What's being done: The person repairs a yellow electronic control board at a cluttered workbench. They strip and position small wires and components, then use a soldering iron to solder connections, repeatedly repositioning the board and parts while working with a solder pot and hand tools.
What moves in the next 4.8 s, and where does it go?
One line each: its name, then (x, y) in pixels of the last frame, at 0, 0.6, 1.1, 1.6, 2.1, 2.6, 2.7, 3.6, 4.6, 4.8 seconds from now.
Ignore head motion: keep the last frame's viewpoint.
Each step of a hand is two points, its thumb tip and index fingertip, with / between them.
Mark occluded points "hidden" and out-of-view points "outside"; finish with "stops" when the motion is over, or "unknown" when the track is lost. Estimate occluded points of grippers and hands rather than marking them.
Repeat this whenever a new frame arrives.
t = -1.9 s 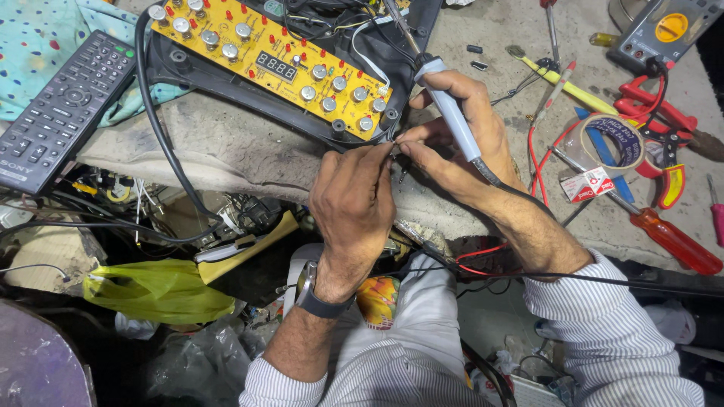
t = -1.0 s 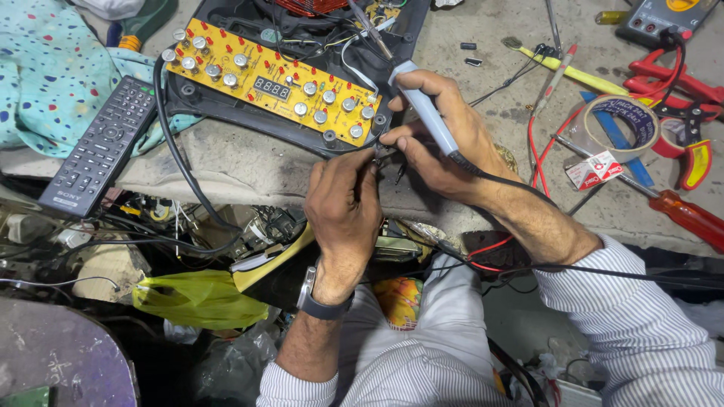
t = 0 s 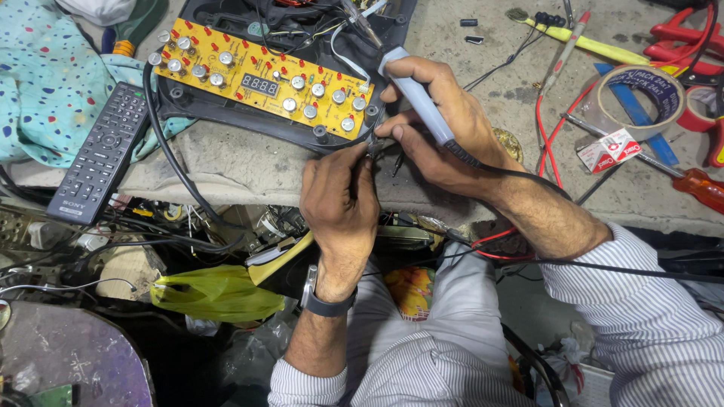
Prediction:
grey-blue soldering iron: (405, 77) (438, 81) (425, 90) (427, 89) outside outside outside hidden hidden hidden
thin black wire with small connector: (372, 147) (373, 153) (374, 147) (375, 147) (366, 162) (350, 154) (352, 156) (369, 147) (370, 136) (369, 137)
left hand: (363, 161)/(362, 146) (366, 163)/(360, 143) (366, 162)/(361, 141) (367, 161)/(360, 140) (357, 165)/(351, 151) (345, 178)/(343, 165) (350, 177)/(344, 159) (367, 157)/(358, 135) (365, 153)/(349, 128) (366, 154)/(350, 128)
right hand: (399, 126)/(397, 66) (414, 140)/(435, 74) (390, 144)/(422, 76) (392, 140)/(426, 73) outside outside outside (645, 150)/(650, 147) (382, 132)/(379, 118) (382, 133)/(376, 119)

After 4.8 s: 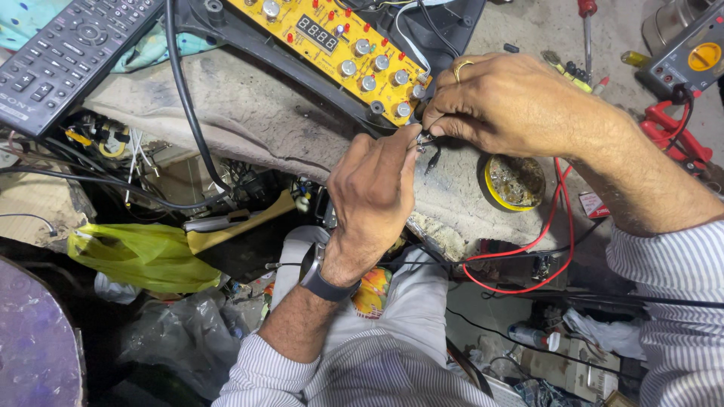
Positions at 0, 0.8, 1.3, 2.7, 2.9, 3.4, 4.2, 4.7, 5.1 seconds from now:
thin black wire with small connector: (423, 138) (423, 140) (441, 133) (489, 139) (487, 137) (481, 135) stops
left hand: (414, 154)/(414, 124) (414, 154)/(413, 124) (431, 166)/(418, 128) (480, 143)/(492, 129) (486, 138)/(488, 125) (475, 130)/(481, 119) (478, 132)/(476, 119) (471, 134)/(476, 118) (470, 133)/(476, 120)
right hand: (438, 138)/(432, 121) (439, 142)/(437, 124) (462, 133)/(458, 117) (493, 135)/(483, 141) (493, 133)/(483, 136) (490, 130)/(482, 135) (485, 144)/(492, 134) (482, 134)/(488, 134) (482, 150)/(491, 138)

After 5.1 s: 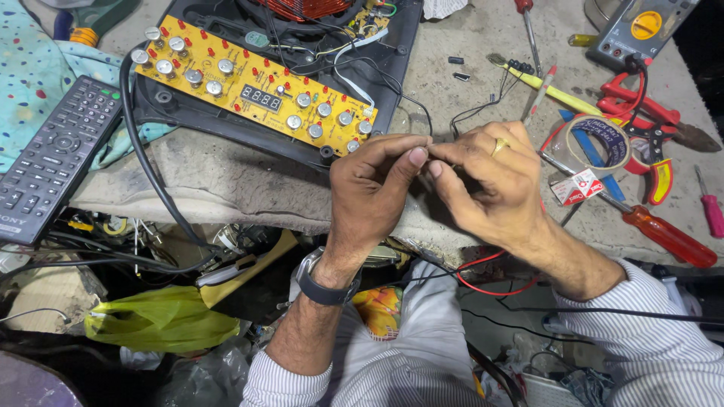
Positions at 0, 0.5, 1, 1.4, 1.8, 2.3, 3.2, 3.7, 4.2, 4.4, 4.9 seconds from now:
thin black wire with small connector: (430, 151) (432, 151) (431, 159) (427, 154) (438, 164) (432, 167) (422, 162) (427, 158) (421, 161) stops
left hand: (420, 154)/(424, 140) (421, 154)/(429, 145) (422, 157)/(429, 152) (441, 174)/(424, 136) (436, 171)/(428, 152) (419, 169)/(431, 152) (412, 160)/(416, 151) stops
right hand: (437, 166)/(441, 155) (437, 153)/(438, 136) (450, 162)/(437, 147) (444, 157)/(447, 146) (445, 170)/(453, 161) (437, 172)/(435, 168) (432, 163)/(430, 167) (440, 169)/(447, 148) (427, 171)/(435, 159) (429, 164)/(436, 146) (426, 165)/(428, 155)

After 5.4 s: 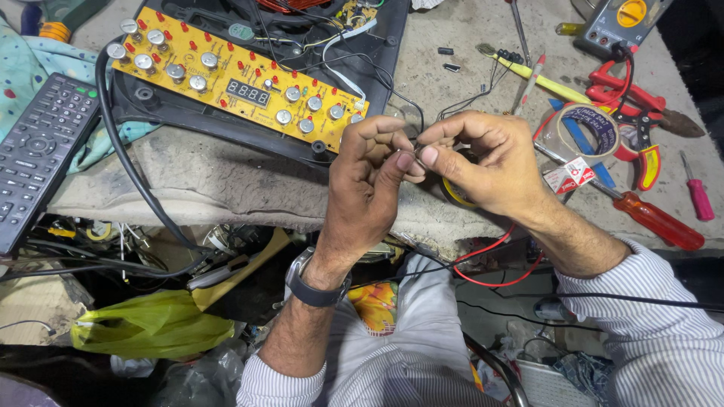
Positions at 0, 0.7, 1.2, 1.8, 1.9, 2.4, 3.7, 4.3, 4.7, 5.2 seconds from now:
left hand: (410, 156)/(398, 124) (418, 165)/(403, 134) (419, 165)/(408, 148) (411, 161)/(396, 139) (409, 161)/(393, 139) (408, 163)/(393, 140) (413, 164)/(397, 140) (414, 165)/(396, 142) stops
right hand: (428, 155)/(426, 142) (430, 166)/(425, 149) (433, 170)/(430, 155) (431, 166)/(432, 144) (430, 168)/(431, 149) (427, 164)/(426, 152) (428, 161)/(433, 163) (454, 152)/(451, 154) (433, 168)/(441, 161) (464, 169)/(475, 156)

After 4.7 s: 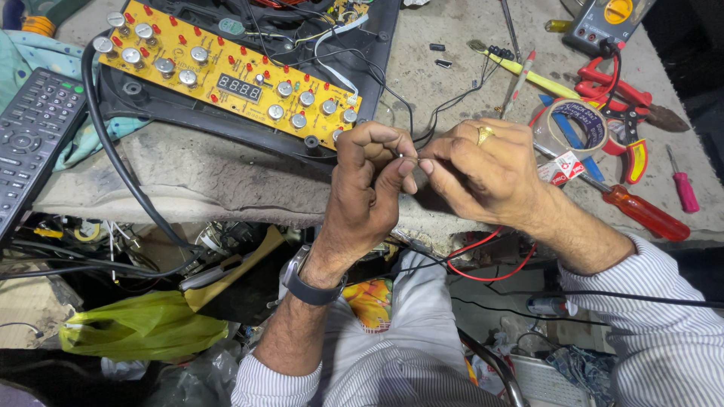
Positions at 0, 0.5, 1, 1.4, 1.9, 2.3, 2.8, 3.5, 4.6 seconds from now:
grey-blue soldering iron: hidden hidden hidden hidden hidden hidden hidden (682, 288) outside
round yellow flux tin: (457, 181) (457, 181) (486, 167) (472, 174) (467, 174) (458, 175) (452, 177) (478, 165) (478, 165)
thin black wire with small connector: (409, 156) (405, 155) (417, 148) (429, 143) (432, 143) (430, 142) (428, 143) (423, 150) (411, 157)
left hand: (409, 160)/(391, 137) (410, 163)/(392, 137) (417, 149)/(397, 118) (430, 145)/(409, 112) (434, 145)/(410, 113) (433, 145)/(409, 114) (433, 146)/(409, 117) (418, 154)/(396, 125) (403, 160)/(378, 134)
right hand: (424, 162)/(432, 154) (454, 163)/(466, 149) (459, 210)/(503, 127) (447, 214)/(495, 122) (442, 215)/(491, 127) (439, 213)/(488, 128) (433, 218)/(485, 130) (577, 206)/(613, 181) outside

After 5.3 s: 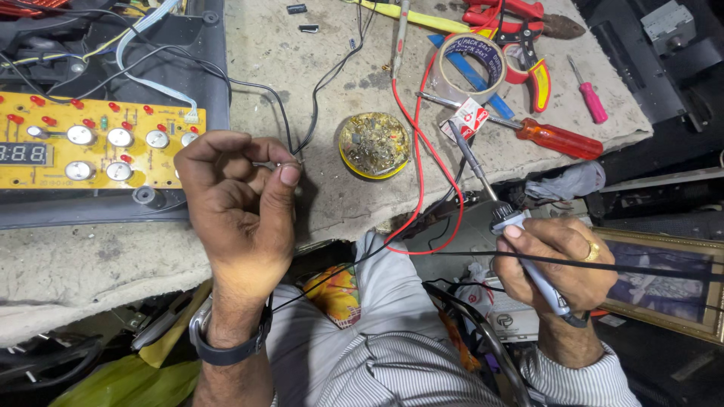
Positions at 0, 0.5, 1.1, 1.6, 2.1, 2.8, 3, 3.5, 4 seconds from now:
grey-blue soldering iron: (514, 228) (508, 226) (508, 230) (514, 180) (457, 173) (447, 174) (447, 174) (459, 167) (446, 174)
thin black wire with small connector: (293, 158) (293, 158) (294, 158) (294, 149) (292, 141) stops
left hand: (289, 169)/(242, 147) (288, 167)/(242, 148) (287, 168)/(243, 147) (289, 155)/(245, 126) (285, 145)/(238, 118) stops
right hand: (501, 237)/(510, 228) (499, 231)/(507, 221) (499, 235)/(507, 226) (521, 184)/(536, 164) (474, 173)/(476, 154) (464, 175)/(466, 156) (465, 175)/(466, 157) (484, 163)/(480, 150) (468, 173)/(467, 156)

